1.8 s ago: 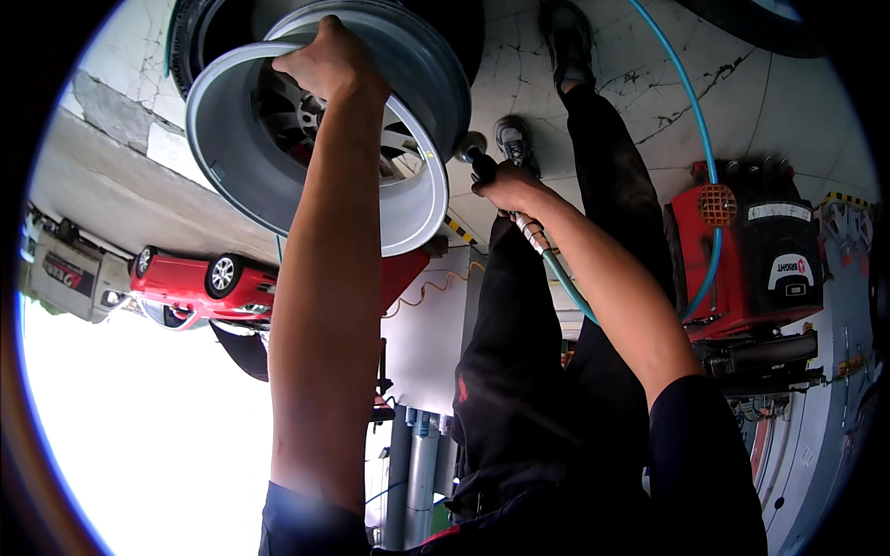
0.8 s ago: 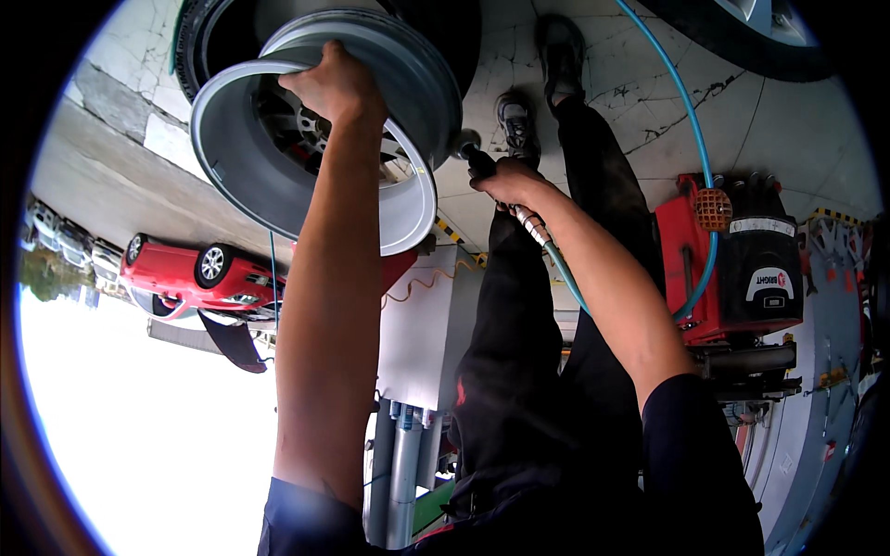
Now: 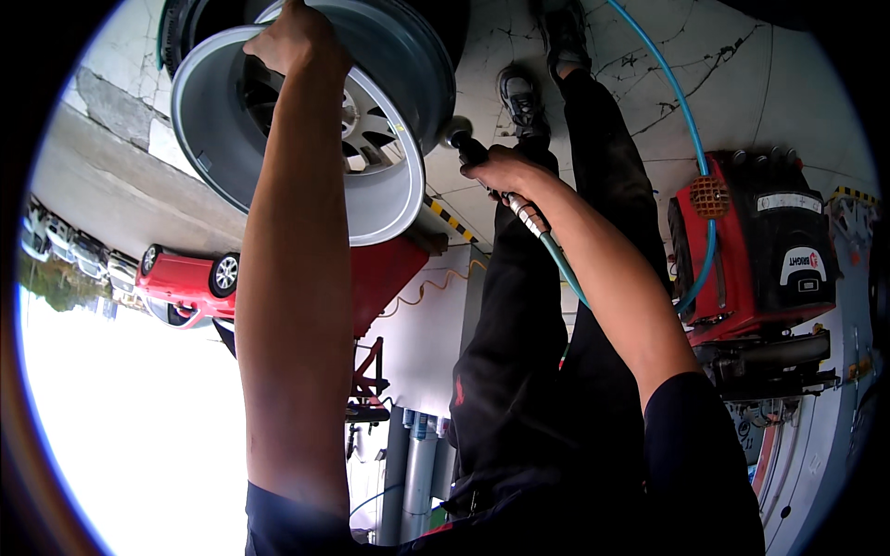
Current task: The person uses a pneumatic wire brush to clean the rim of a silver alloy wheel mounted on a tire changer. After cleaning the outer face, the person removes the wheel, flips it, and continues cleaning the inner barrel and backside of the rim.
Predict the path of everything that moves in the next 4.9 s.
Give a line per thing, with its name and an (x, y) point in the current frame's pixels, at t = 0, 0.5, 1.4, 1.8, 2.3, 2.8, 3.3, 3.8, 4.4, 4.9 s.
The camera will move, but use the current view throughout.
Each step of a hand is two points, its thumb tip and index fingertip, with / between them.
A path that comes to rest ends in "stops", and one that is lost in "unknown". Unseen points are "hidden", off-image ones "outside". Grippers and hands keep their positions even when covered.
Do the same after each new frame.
silver alloy wheel rim: (317, 117) (316, 114) (313, 115) (318, 111) (322, 111) (322, 115) (313, 123) (335, 141) (332, 139) (325, 128)
pneumatic wire brush with blue hose: (480, 160) (484, 152) (482, 155) (482, 156) (479, 162) (479, 167) (485, 116) (502, 154) (479, 186) (487, 167)
left hand: outside/(283, 3) (322, 29)/(298, 11) (312, 12)/(276, 24) outside/(281, 27) outside/(284, 12) (312, 15)/(279, 35) (435, 187)/(414, 150) (439, 225)/(437, 193) (272, 48)/(260, 58) (267, 47)/(273, 64)
right hand: (464, 173)/(485, 184) (469, 161)/(492, 175) (469, 166)/(493, 178) (468, 170)/(490, 183) (464, 177)/(487, 188) (453, 171)/(475, 186) (461, 118)/(473, 130) (481, 155)/(494, 166) (456, 181)/(472, 195) (463, 157)/(474, 171)

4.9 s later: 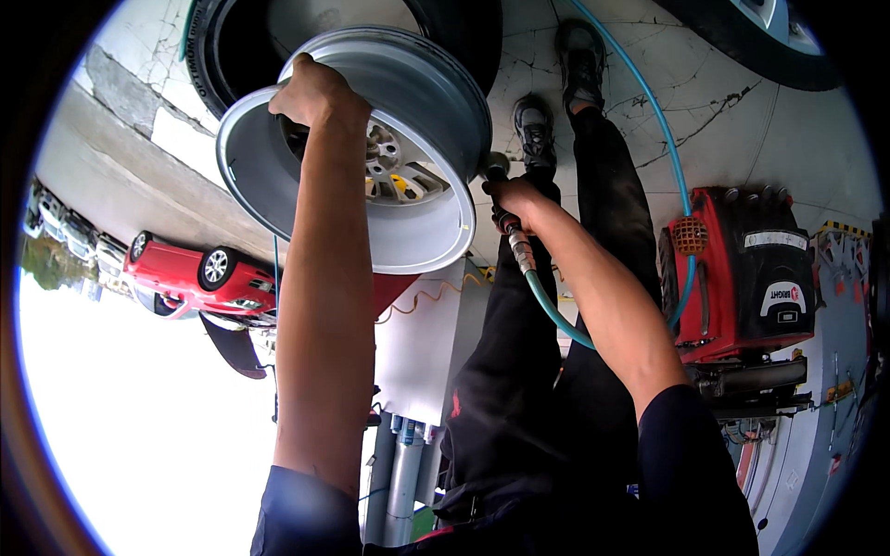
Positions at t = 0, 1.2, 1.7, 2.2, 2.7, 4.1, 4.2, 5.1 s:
silver alloy wheel rim: (359, 150) (361, 154) (364, 158) (358, 154) (360, 151) (339, 152) (335, 152) (322, 139)
pneumatic wire brush with blue hose: (503, 197) (489, 216) (502, 209) (500, 207) (497, 211) (511, 180) (514, 173) (518, 166)
left hand: (309, 59)/(309, 75) (344, 81)/(313, 72) (341, 78)/(313, 67) (341, 82)/(309, 66) (341, 86)/(312, 72) (318, 48)/(305, 78) (314, 52)/(303, 78) (315, 65)/(299, 87)
right hand: (482, 186)/(490, 199) (471, 209)/(479, 219) (496, 215)/(503, 213) (492, 217)/(503, 216) (488, 220)/(499, 220) (491, 171)/(498, 183) (493, 163)/(502, 176) (498, 162)/(507, 169)

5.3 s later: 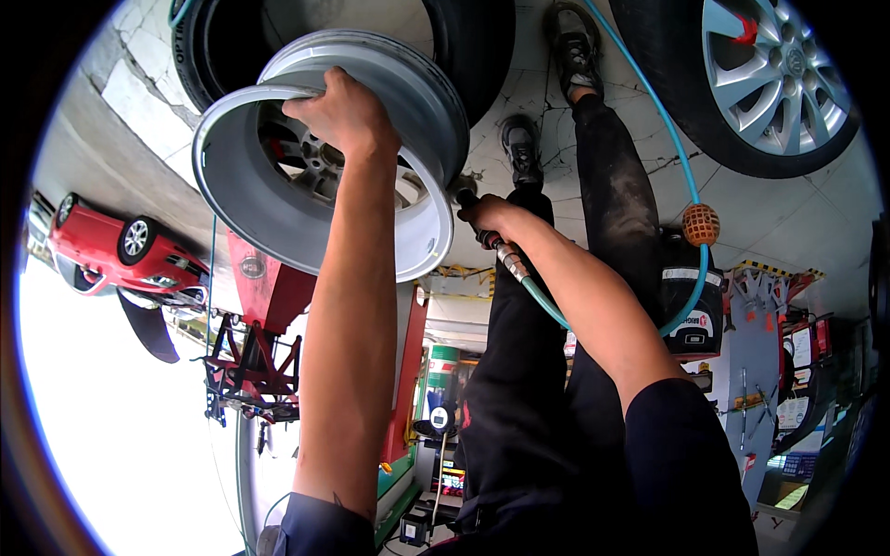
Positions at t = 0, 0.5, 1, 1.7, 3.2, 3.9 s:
pneumatic wire brush with blue hose: (477, 214) (481, 217) (481, 219) (479, 216) (490, 200) (500, 175)
right hand: (461, 217)/(470, 221) (468, 220)/(483, 229) (464, 222)/(478, 228) (466, 223)/(479, 227) (469, 199)/(483, 204) (482, 177)/(494, 182)

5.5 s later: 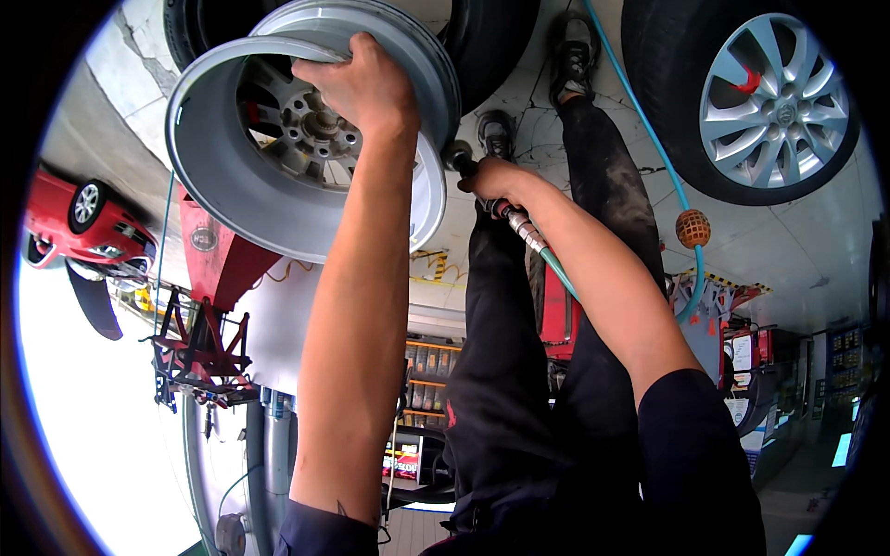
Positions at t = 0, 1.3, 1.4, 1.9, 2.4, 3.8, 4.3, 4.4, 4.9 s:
silver alloy wheel rim: (314, 133) (307, 129) (302, 128) (301, 122) (315, 122) (283, 170) (303, 120) (305, 115) (291, 138)
pneumatic wire brush with blue hose: (478, 183) (462, 181) (462, 175) (458, 192) (491, 160) (223, 77) (456, 126) (463, 115) (602, 377)
left hand: (362, 41)/(321, 49) (325, 42)/(323, 51) (307, 47)/(327, 50) (311, 47)/(325, 50) (304, 45)/(325, 46) (337, 233)/(331, 228) (231, 184)/(222, 184) (225, 176)/(215, 178) (293, 197)/(265, 182)
right hand: (463, 182)/(478, 186) (442, 163)/(444, 177) (443, 153)/(444, 167) (436, 182)/(435, 183) (466, 152)/(476, 174) (217, 102)/(246, 65) (436, 131)/(454, 105) (451, 129)/(470, 96) (660, 376)/(588, 363)

